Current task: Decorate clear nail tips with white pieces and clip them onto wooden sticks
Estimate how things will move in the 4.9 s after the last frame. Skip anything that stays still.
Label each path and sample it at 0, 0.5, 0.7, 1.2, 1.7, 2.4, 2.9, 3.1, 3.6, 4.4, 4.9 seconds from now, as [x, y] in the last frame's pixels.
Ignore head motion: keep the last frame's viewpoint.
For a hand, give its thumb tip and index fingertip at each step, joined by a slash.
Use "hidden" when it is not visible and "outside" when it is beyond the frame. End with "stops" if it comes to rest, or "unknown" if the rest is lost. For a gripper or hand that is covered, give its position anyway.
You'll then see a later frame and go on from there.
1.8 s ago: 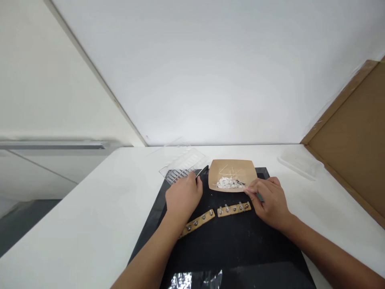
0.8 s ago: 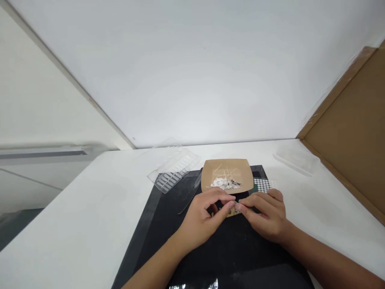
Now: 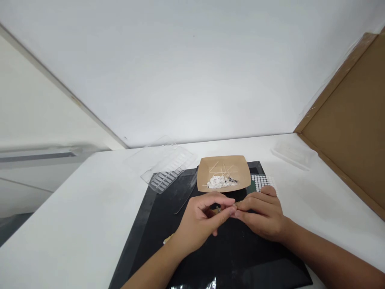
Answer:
clear nail tip: [235, 208] [235, 206] [234, 206] [244, 193] [242, 202] stops
left hand: [234, 209]/[236, 204] [235, 209]/[233, 206] [235, 207]/[232, 207] [219, 195]/[217, 206] [215, 203]/[218, 216] [216, 204]/[220, 215] [217, 204]/[220, 216] [217, 204]/[220, 216] [217, 204]/[220, 216] [203, 193]/[201, 206] [194, 193]/[187, 202]
right hand: [236, 208]/[240, 218] [234, 208]/[237, 205] [234, 207]/[234, 203] [242, 198]/[245, 190] [241, 209]/[245, 202] [239, 211]/[243, 202] [239, 209]/[244, 203] [240, 210]/[243, 201] [241, 208]/[245, 207] [240, 206]/[250, 209] [242, 206]/[249, 210]

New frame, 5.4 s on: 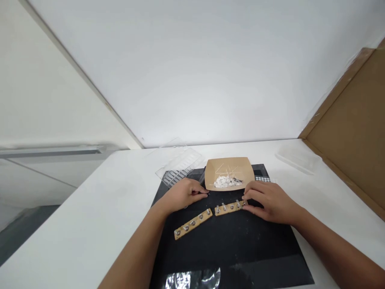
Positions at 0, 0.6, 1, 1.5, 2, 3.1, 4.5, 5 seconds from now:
left hand: [207, 195]/[209, 197] [209, 192]/[205, 198] [205, 187]/[202, 192] [207, 178]/[205, 182] [205, 180]/[208, 179] [207, 191]/[202, 196] [208, 189]/[203, 194] [202, 173]/[201, 177]
right hand: [246, 206]/[248, 202] [250, 199]/[248, 199] stops

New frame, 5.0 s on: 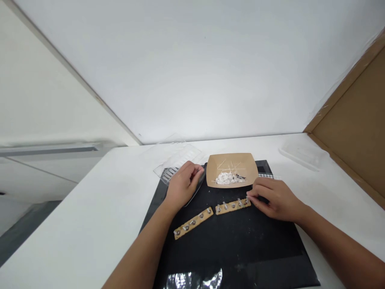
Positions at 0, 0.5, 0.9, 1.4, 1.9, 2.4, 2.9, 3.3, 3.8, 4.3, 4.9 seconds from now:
brown paper tray with white pieces: [232, 170] [232, 170] [232, 170] [232, 170] [232, 170] [230, 170] [227, 171] [225, 170] [221, 170] stops
left hand: [201, 171]/[201, 175] [210, 177]/[211, 179] [193, 170]/[201, 163] [180, 174]/[189, 164] [182, 173]/[189, 166] [182, 173]/[189, 166] [184, 174]/[190, 168] [185, 175]/[192, 169] [190, 178]/[198, 172] [206, 184]/[212, 184] [213, 191]/[221, 192]
right hand: [252, 197]/[255, 199] [252, 195]/[254, 198] [256, 186]/[257, 186] [276, 165]/[267, 163] [270, 170]/[265, 168] [249, 188]/[256, 183] [251, 186]/[255, 189] [254, 187]/[253, 188] [238, 206]/[232, 198] [237, 205]/[229, 199] [235, 204]/[229, 198]

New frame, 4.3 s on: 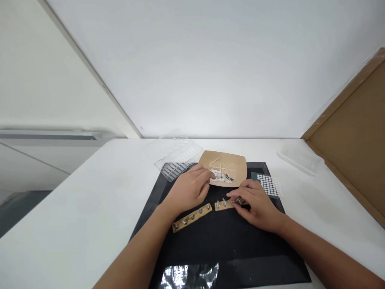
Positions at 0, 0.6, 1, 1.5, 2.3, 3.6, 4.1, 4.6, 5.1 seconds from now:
clear nail tip: hidden hidden hidden hidden [250, 187] [249, 187] [249, 189] [253, 195] [254, 193]
left hand: [207, 180]/[213, 180] [214, 187]/[221, 189] [215, 186]/[221, 187] [213, 185]/[219, 187] [206, 179]/[211, 179] [215, 206]/[221, 204] [219, 213]/[221, 203] [189, 174]/[188, 177] [191, 185]/[183, 188]
right hand: [236, 202]/[228, 196] [234, 202]/[229, 195] [232, 203]/[229, 195] [236, 202]/[229, 196] [260, 175]/[256, 174] [249, 190]/[246, 188] [250, 191]/[251, 191] [252, 196]/[257, 195] [254, 196]/[257, 195]

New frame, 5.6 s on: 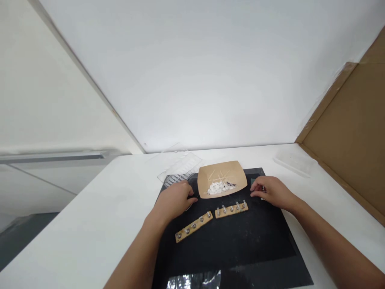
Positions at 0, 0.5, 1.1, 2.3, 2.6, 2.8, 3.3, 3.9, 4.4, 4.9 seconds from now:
black nail file: [191, 194] [191, 187] [215, 166] [221, 169] [220, 170] [219, 168] [218, 166] [218, 168] [218, 166] [218, 164]
clear nail tip: [251, 193] [253, 195] [246, 184] [225, 165] [221, 173] [220, 168] [219, 169] [215, 177] [214, 176] [216, 170]
left hand: [194, 198]/[189, 203] [188, 190]/[186, 192] [207, 178]/[207, 176] [214, 184]/[214, 185] [215, 185]/[215, 185] [214, 184]/[214, 183] [214, 184]/[214, 183] [214, 183]/[214, 185] [212, 183]/[212, 182] [210, 181]/[211, 176]
right hand: [251, 195]/[252, 193] [255, 195]/[255, 198] [248, 181]/[250, 188] [226, 164]/[232, 171] [223, 170]/[228, 177] [222, 169]/[226, 175] [220, 171]/[225, 177] [219, 169]/[225, 176] [217, 171]/[223, 178] [220, 168]/[226, 174]

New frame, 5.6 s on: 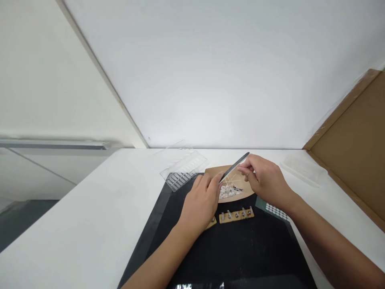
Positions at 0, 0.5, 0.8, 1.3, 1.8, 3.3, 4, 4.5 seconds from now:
black nail file: [232, 168] [226, 168] [224, 168] [227, 170] [226, 171] [224, 171] [203, 171] [198, 182]
clear nail tip: [237, 168] [240, 167] [239, 167] [234, 168] [228, 170] [227, 171] [246, 196] [243, 203]
left hand: [221, 184]/[221, 174] [218, 182]/[216, 177] [217, 183]/[220, 183] [218, 181]/[218, 190] [220, 184]/[220, 189] [215, 180]/[213, 186] [203, 177]/[200, 181] [240, 202]/[245, 202]
right hand: [241, 167]/[246, 173] [238, 166]/[244, 172] [238, 166]/[244, 171] [237, 168]/[240, 173] [231, 172]/[233, 178] [230, 169]/[233, 176] [250, 196]/[255, 202] [249, 202]/[253, 212]

